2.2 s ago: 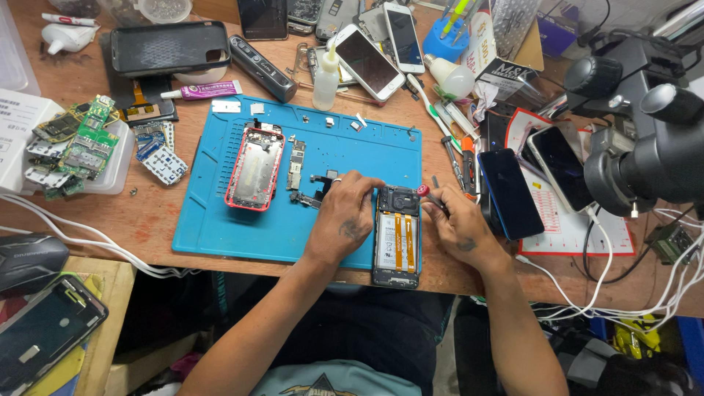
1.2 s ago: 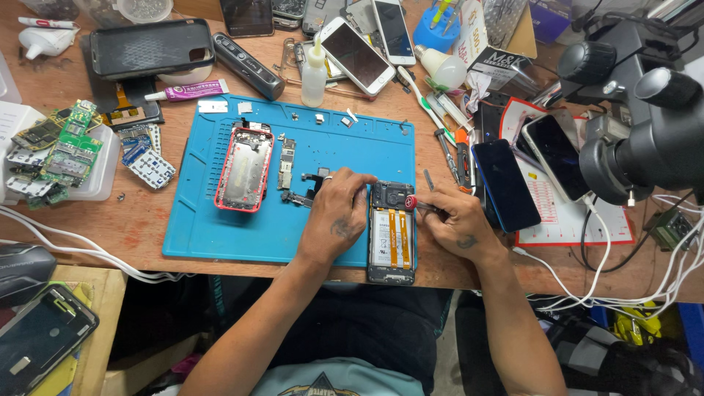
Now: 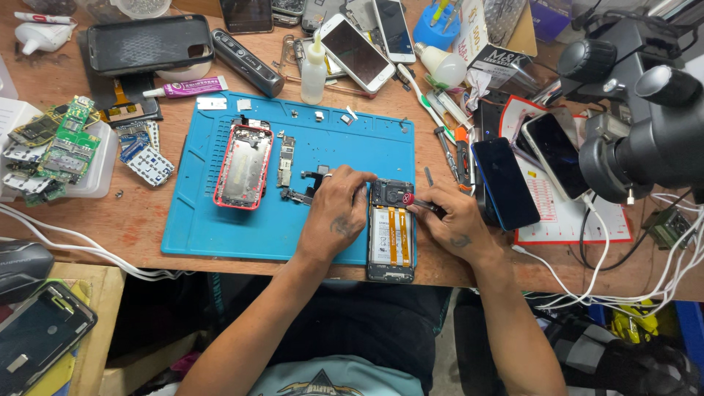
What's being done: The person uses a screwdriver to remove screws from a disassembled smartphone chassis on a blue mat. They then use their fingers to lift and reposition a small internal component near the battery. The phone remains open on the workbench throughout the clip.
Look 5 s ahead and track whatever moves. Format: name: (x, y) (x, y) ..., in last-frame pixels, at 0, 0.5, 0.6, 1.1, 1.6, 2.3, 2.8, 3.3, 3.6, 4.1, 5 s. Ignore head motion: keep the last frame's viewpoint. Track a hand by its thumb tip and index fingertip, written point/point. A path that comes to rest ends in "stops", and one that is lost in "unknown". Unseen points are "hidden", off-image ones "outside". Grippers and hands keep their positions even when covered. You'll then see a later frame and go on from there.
precision screwdriver with red cap: (421, 205) (417, 202) (418, 202) (427, 201) (421, 204) (424, 202) (422, 203) (423, 197) (423, 199) (434, 196) (464, 189)
right hand: (412, 208)/(414, 200) (408, 205)/(414, 201) (409, 207)/(413, 201) (419, 205)/(415, 197) (413, 208)/(413, 202) (417, 206)/(416, 201) (413, 208)/(412, 203) (411, 203)/(414, 201) (413, 206)/(415, 206) (422, 199)/(420, 195) (457, 191)/(504, 161)

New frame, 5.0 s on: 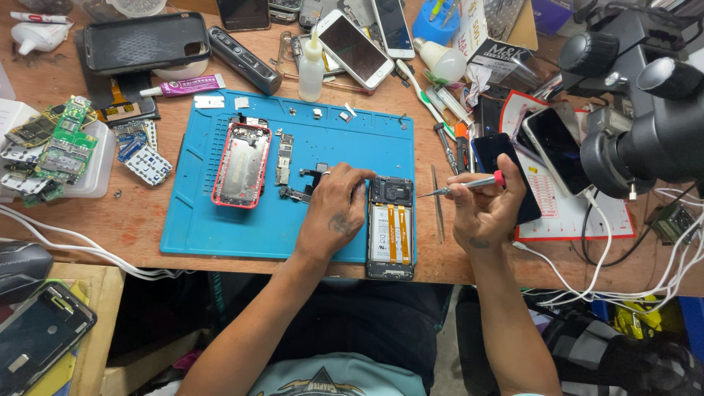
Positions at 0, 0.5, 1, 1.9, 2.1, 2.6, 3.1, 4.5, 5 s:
precision screwdriver with red cap: (462, 186) (447, 190) (447, 190) (436, 194) (436, 192) (435, 193) (435, 191) stops
right hand: (455, 188)/(501, 157) (436, 192)/(468, 164) (436, 192)/(467, 164) (424, 199)/(452, 173) (431, 198)/(454, 167) (423, 197)/(444, 174) (427, 195)/(443, 174) (413, 196)/(442, 166) (417, 201)/(442, 172)

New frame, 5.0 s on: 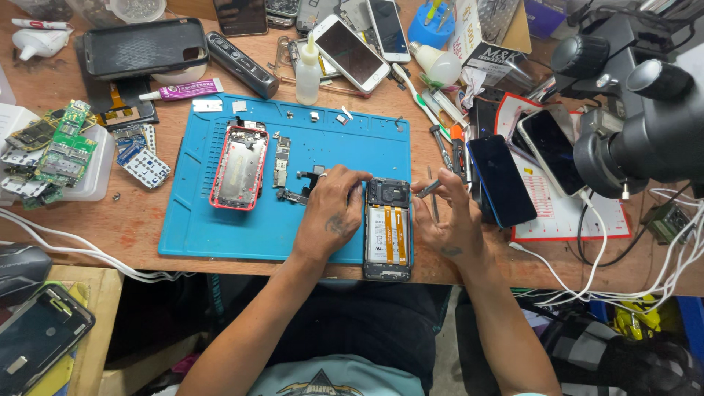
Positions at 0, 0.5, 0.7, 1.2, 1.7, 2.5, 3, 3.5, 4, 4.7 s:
precision screwdriver with red cap: (430, 188) (428, 190) (428, 190) (443, 107) (389, 121) (382, 126) (397, 173) (387, 182) (398, 169) (428, 170)
right hand: (415, 201)/(440, 172) (413, 200)/(440, 173) (411, 200)/(440, 172) (437, 114)/(442, 109) (382, 128)/(386, 120) (386, 130)/(390, 121) (393, 179)/(394, 175) (389, 189)/(386, 179) (391, 176)/(387, 170) (410, 180)/(462, 134)

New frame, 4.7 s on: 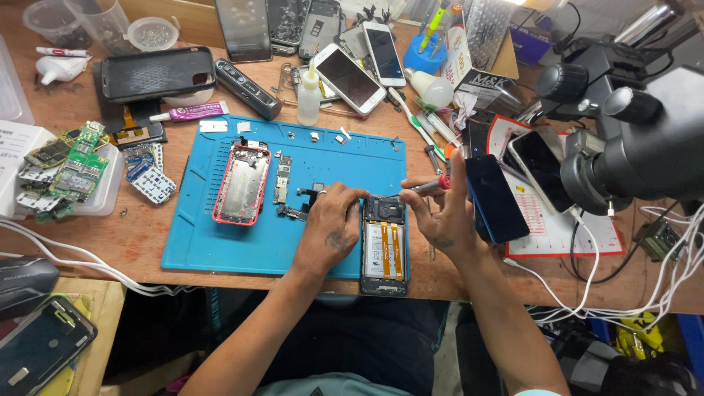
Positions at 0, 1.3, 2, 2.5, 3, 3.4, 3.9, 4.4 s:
precision screwdriver with red cap: (424, 188) (414, 189) (404, 187) stops
right hand: (406, 198)/(454, 155) (398, 196)/(423, 161) (390, 191)/(411, 153) (399, 194)/(413, 157) (392, 189)/(405, 156) (391, 190)/(405, 156) (392, 189)/(409, 154) (388, 191)/(403, 157)

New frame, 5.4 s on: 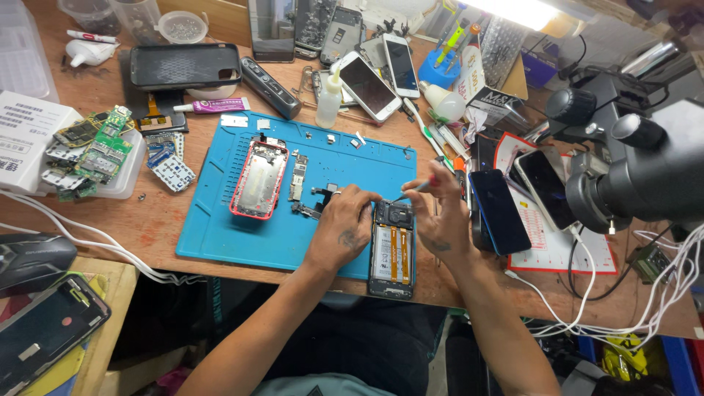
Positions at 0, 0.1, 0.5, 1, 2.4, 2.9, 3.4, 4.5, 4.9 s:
precision screwdriver with red cap: (417, 190) (431, 178) (407, 148) (400, 150) (420, 204) stops
right hand: (411, 191)/(432, 162) (427, 179)/(452, 147) (392, 147)/(395, 140) (390, 150)/(393, 146) (409, 204)/(408, 201) (411, 205)/(412, 207) (415, 206)/(408, 203) (407, 205)/(409, 206) (405, 206)/(411, 208)

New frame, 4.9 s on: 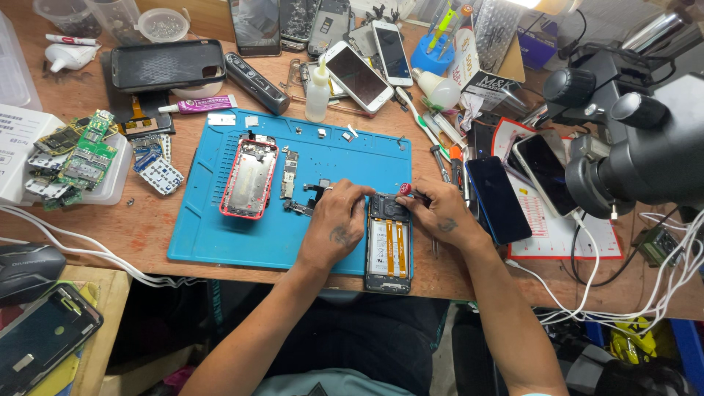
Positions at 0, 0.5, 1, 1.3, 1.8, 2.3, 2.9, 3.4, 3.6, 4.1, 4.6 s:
precision screwdriver with red cap: (417, 195) (415, 191) (413, 190) (415, 189) (438, 173) (444, 180) (431, 187) (434, 186) (434, 187) (430, 188) (424, 185)
right hand: (399, 201)/(405, 202) (397, 196)/(401, 194) (397, 195)/(402, 199) (398, 195)/(399, 197) (426, 169)/(422, 175) (431, 183)/(471, 149) (416, 189)/(444, 155) (420, 188)/(449, 153) (421, 188)/(449, 153) (416, 190)/(442, 157) (412, 188)/(434, 155)

